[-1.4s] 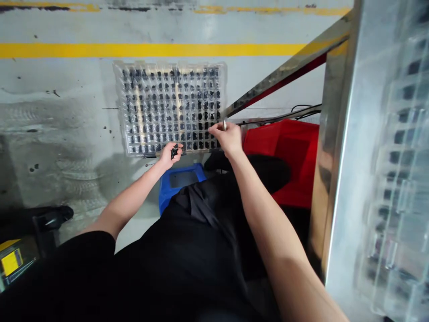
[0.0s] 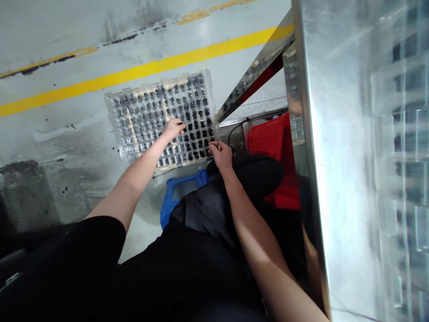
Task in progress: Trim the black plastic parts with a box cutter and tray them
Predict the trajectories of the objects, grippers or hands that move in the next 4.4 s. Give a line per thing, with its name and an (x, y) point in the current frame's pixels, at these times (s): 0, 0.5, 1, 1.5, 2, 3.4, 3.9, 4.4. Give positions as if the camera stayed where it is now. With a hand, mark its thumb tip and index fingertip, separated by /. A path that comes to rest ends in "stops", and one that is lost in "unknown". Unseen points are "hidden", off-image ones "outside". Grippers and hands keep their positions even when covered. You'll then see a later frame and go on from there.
bunch of small black plastic parts: (181, 126) (178, 123) (175, 119) (180, 117) (172, 117) (177, 104) (177, 103) (163, 101)

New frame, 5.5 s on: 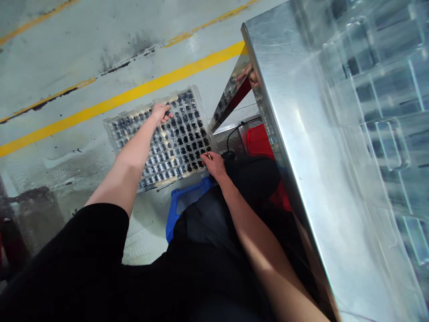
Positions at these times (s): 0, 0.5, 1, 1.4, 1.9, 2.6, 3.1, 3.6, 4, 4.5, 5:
box cutter: (209, 156) (209, 156) (209, 156) (210, 156) (209, 157) (209, 157) (209, 156) (209, 156) (210, 155) (253, 242) hidden
bunch of small black plastic parts: (167, 112) (167, 114) (163, 108) (166, 102) (165, 106) (159, 100) (167, 97) (169, 95) hidden hidden hidden
left hand: (173, 105)/(168, 106) (173, 102)/(170, 109) (168, 99)/(167, 105) (168, 95)/(166, 101) (170, 96)/(167, 103) (166, 86)/(164, 94) (171, 87)/(170, 92) (173, 86)/(172, 92) (170, 80)/(168, 84) unknown
right hand: (199, 154)/(202, 159) (199, 154)/(201, 159) (198, 154)/(201, 159) (199, 153)/(202, 159) (198, 154)/(201, 159) (199, 154)/(201, 159) (199, 153)/(201, 159) (199, 153)/(202, 158) (200, 151)/(203, 156) (235, 247)/(230, 226) unknown

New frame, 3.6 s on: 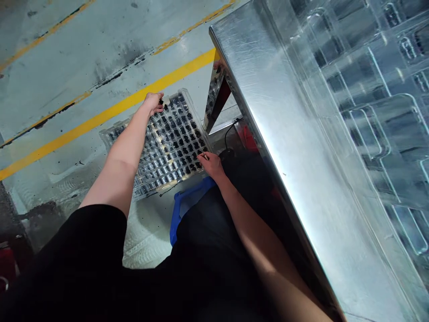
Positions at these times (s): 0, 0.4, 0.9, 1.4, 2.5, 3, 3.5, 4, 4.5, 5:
box cutter: (206, 157) (206, 156) (250, 242) hidden outside outside hidden hidden hidden hidden
left hand: (163, 92)/(163, 98) (160, 86)/(158, 91) unknown
right hand: (195, 155)/(199, 159) (196, 152)/(199, 157) (231, 249)/(226, 227) unknown

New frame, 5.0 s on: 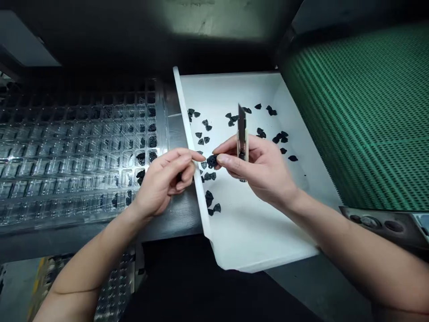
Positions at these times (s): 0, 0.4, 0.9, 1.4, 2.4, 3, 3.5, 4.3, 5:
box cutter: (242, 143) (233, 150) (234, 154) (224, 157) (210, 169) (210, 170) (220, 164) (233, 166) (218, 174)
round black plastic part: (212, 161) (207, 168) (206, 172) (199, 167) (194, 164) (193, 165) (193, 167) (200, 189) hidden
left hand: (195, 154)/(202, 160) (208, 174)/(209, 159) (208, 178)/(207, 163) (199, 168)/(201, 159) (193, 162)/(196, 161) (191, 163)/(194, 164) (190, 163)/(194, 164) (203, 185)/(208, 179) (110, 113)/(113, 112)
right hand: (212, 159)/(215, 155) (208, 171)/(213, 165) (206, 177)/(212, 170) (214, 161)/(207, 166) (216, 170)/(202, 153) (217, 172)/(201, 156) (218, 167)/(204, 148) (218, 165)/(209, 147) (214, 174)/(198, 164)

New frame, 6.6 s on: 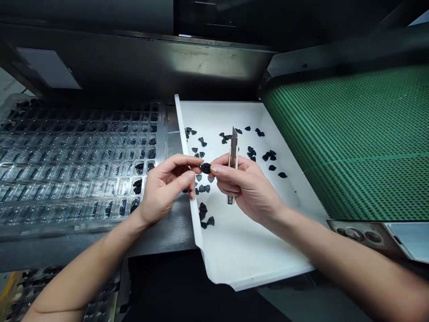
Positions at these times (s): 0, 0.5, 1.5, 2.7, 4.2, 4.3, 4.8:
box cutter: (233, 164) (229, 167) (219, 167) (218, 174) (216, 168) (216, 172) (214, 176)
round black plastic part: (206, 168) (203, 172) (199, 176) (192, 166) (188, 167) stops
left hand: (199, 171)/(203, 160) (207, 177)/(207, 165) (201, 184)/(200, 168) (192, 164)/(194, 160) (190, 163)/(190, 161) (189, 162)/(190, 161) (191, 166)/(192, 163)
right hand: (209, 167)/(213, 170) (206, 170)/(211, 176) (201, 170)/(205, 179) (211, 174)/(207, 157) (212, 172)/(205, 155) (211, 174)/(204, 157) (210, 177)/(204, 159)

